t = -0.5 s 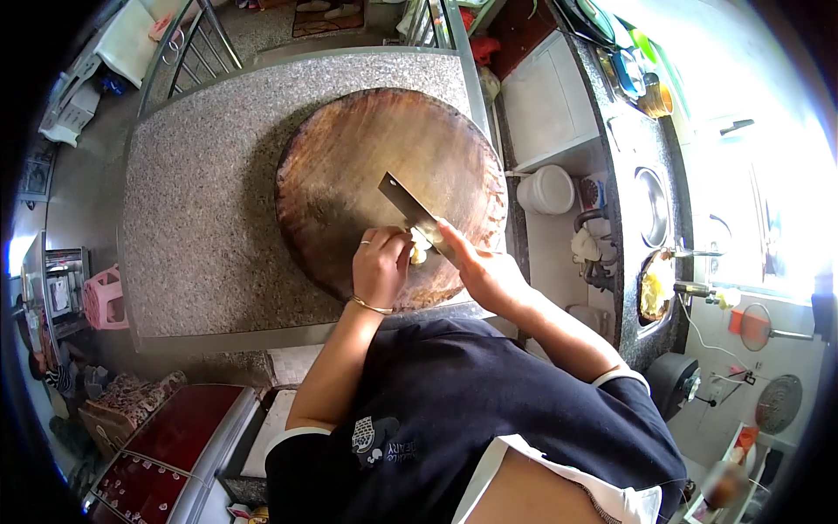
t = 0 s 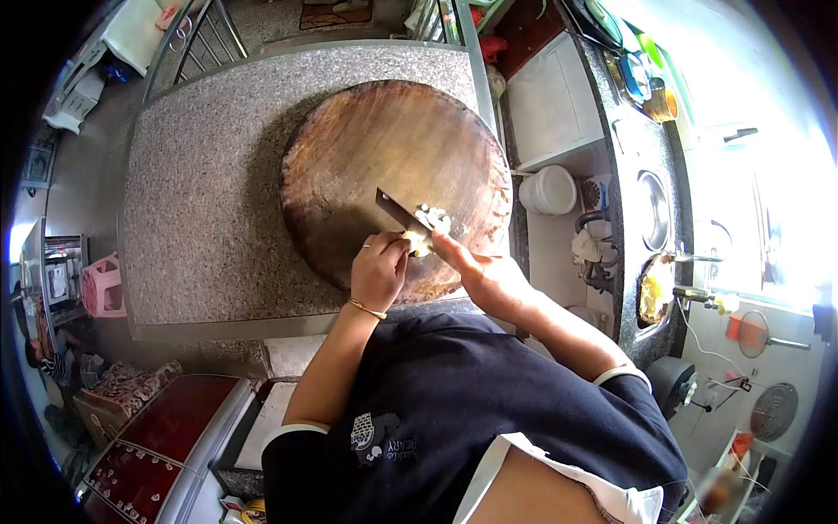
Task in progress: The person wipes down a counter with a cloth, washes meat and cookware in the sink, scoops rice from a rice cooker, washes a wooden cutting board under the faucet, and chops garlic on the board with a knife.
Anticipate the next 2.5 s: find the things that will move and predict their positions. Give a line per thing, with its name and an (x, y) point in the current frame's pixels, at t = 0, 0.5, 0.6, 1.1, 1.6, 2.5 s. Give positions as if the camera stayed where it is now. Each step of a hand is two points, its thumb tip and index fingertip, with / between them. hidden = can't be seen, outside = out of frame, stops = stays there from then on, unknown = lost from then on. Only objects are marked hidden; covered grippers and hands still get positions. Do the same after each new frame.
steel cleaver: (407, 220) (383, 218) (379, 214) (382, 219) (385, 208) (422, 192)
right hand: (470, 264)/(439, 227) (451, 265)/(419, 233) (445, 262)/(413, 227) (441, 260)/(408, 221) (451, 258)/(419, 213) (462, 241)/(454, 193)

